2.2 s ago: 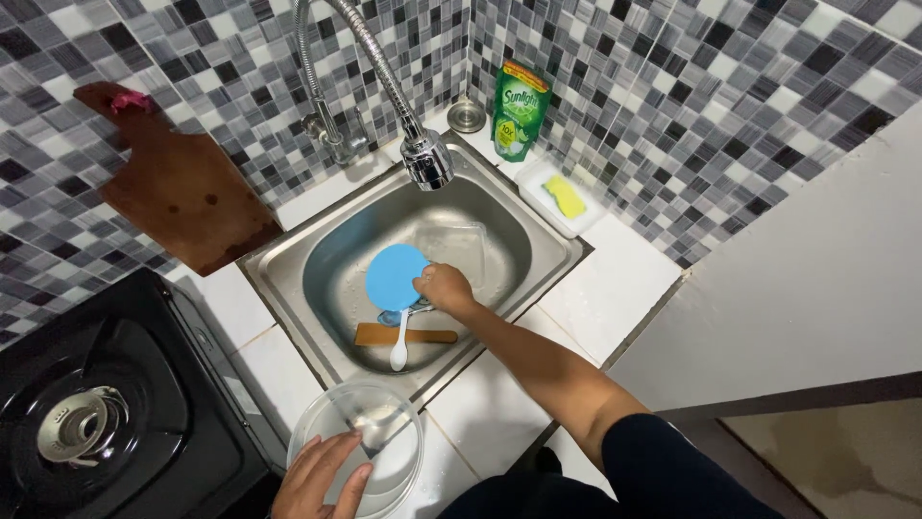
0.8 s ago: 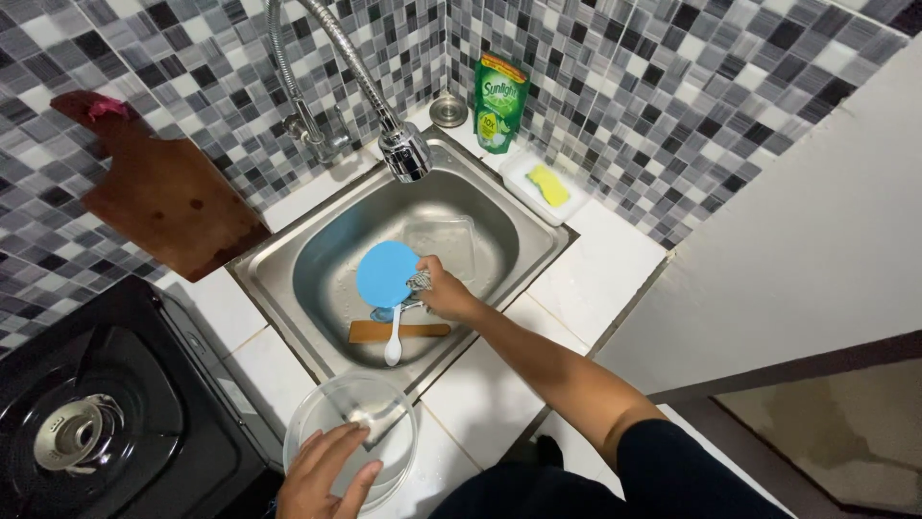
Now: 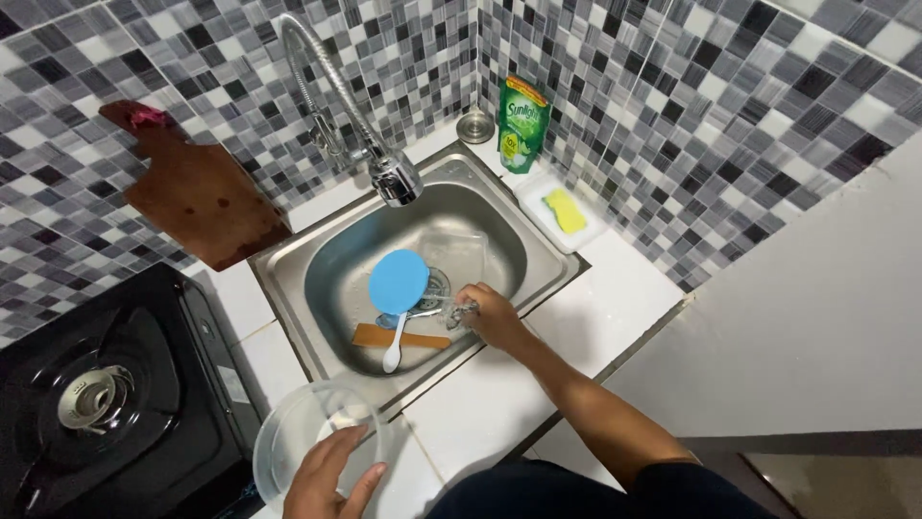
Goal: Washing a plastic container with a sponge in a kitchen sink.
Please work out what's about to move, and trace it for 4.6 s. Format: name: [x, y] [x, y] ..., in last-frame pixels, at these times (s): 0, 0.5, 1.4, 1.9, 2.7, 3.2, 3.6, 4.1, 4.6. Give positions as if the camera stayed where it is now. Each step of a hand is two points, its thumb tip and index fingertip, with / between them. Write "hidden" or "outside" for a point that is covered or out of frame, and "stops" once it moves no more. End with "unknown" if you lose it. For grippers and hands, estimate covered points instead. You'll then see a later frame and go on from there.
clear round plastic container: [320, 447] [323, 449] [323, 449] [323, 449] [333, 424] [388, 375] [390, 380] [423, 380] [418, 336]
green and white checked cloth: [458, 311] [472, 333] [455, 388] [458, 359] [464, 341] [441, 362] [419, 352] [426, 347] [460, 356]
left hand: [379, 469]/[362, 427] [466, 418]/[441, 371] [447, 377]/[451, 369] [494, 391]/[472, 353] [371, 431]/[359, 409] [430, 402]/[425, 378] [429, 400]/[423, 376] [420, 408]/[419, 381] [383, 390]/[379, 362]
right hand: [466, 315]/[462, 302] [477, 331]/[476, 322] [466, 321]/[462, 302] [472, 321]/[439, 349] [489, 318]/[454, 318] [412, 337]/[392, 315] [402, 342]/[390, 325] [406, 338]/[385, 332] [448, 366]/[424, 346]

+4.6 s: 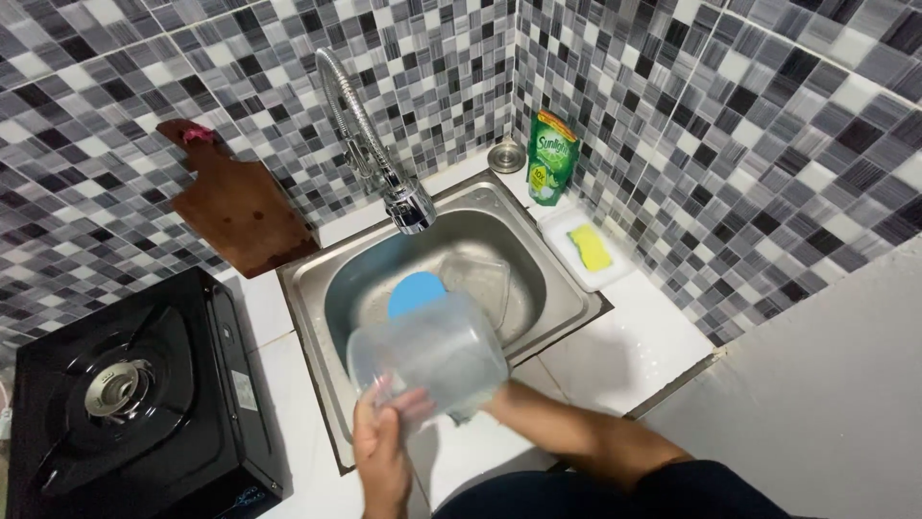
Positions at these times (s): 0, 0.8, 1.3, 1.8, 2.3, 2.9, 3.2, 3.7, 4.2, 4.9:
clear round plastic container: [428, 358] [392, 365] [416, 377] [419, 368] [385, 405] [390, 395] [414, 384] [413, 375] [417, 378] [428, 378]
green and white checked cloth: [464, 383] [424, 316] [485, 363] [480, 400] [480, 398] [453, 393] [476, 371] [474, 379] [481, 379] [491, 375]
left hand: [388, 408]/[388, 379] [429, 407]/[432, 383] [390, 411]/[419, 390] [354, 407]/[383, 388] [309, 424]/[348, 395] [339, 417]/[351, 404] [403, 428]/[346, 382] [416, 433]/[349, 381] [409, 434]/[356, 380] [419, 425]/[363, 373]
right hand: [450, 393]/[430, 370] [421, 322]/[426, 286] [441, 320]/[421, 329] [453, 349]/[440, 351] [459, 355]/[450, 350] [457, 392]/[446, 380] [471, 351]/[455, 340] [475, 350]/[464, 344] [481, 352]/[466, 347] [485, 345]/[467, 339]

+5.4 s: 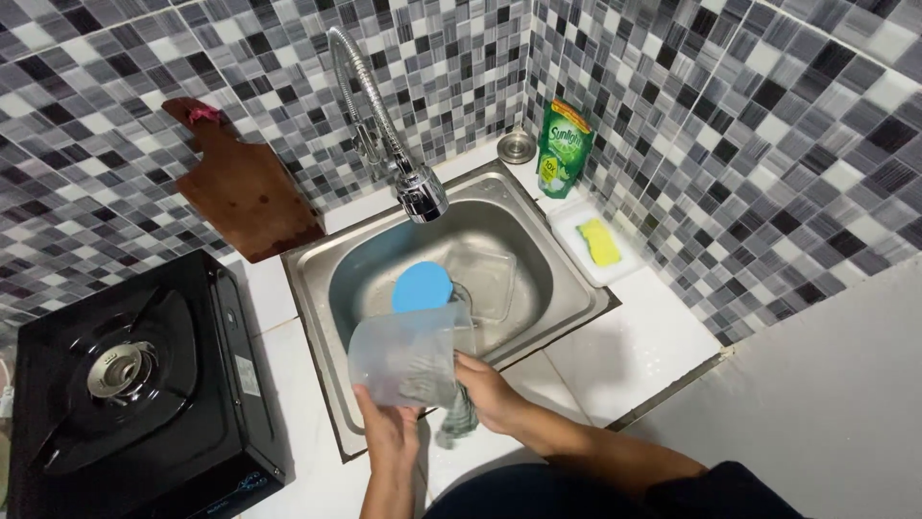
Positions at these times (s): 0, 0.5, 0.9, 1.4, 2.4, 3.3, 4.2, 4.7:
clear round plastic container: [411, 356] [409, 378] [415, 375] [417, 377] [427, 362] [391, 354] [404, 339] [401, 363]
green and white checked cloth: [449, 401] [403, 401] [398, 393] [402, 369] [404, 368] [420, 414] [456, 424] [418, 378]
left hand: [355, 386]/[382, 363] [345, 397]/[376, 367] [358, 391]/[361, 373] [351, 394]/[379, 368] [397, 375]/[381, 354] [368, 386]/[371, 362] [358, 384]/[372, 372] [362, 384]/[379, 377]
right hand: [449, 361]/[429, 356] [391, 389]/[371, 382] [396, 376]/[376, 368] [394, 386]/[379, 372] [413, 380]/[392, 363] [458, 358]/[388, 376] [443, 391]/[432, 398] [435, 413]/[420, 391]

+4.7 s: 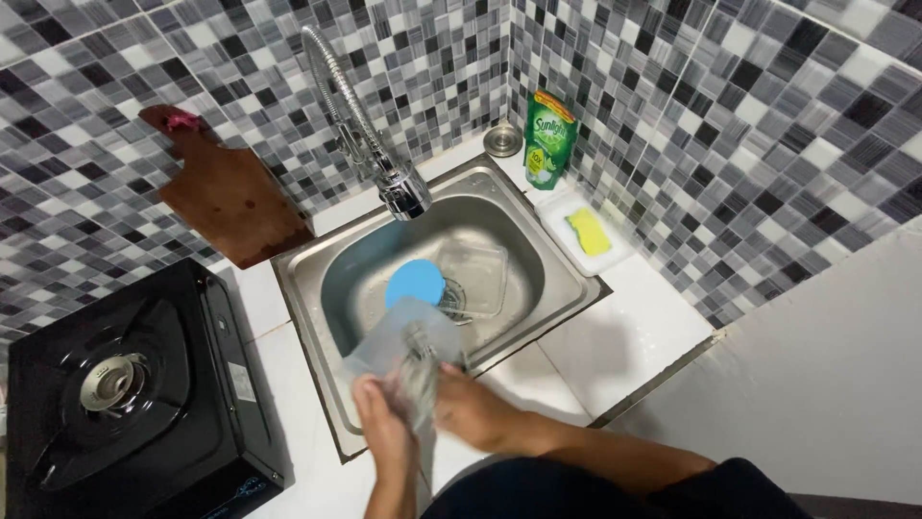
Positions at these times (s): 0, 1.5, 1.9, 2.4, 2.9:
clear round plastic container: [402, 360] [434, 372] [404, 340] [425, 388] [354, 450]
green and white checked cloth: [419, 375] [448, 308] [459, 375] [477, 350] [473, 420]
left hand: [364, 382]/[381, 375] [364, 391]/[380, 389] [420, 397]/[410, 395] [431, 441]/[428, 429] [353, 511]/[349, 489]
right hand: [437, 408]/[422, 388] [433, 323]/[415, 330] [465, 348]/[439, 351] [468, 346]/[459, 335] [471, 432]/[474, 415]

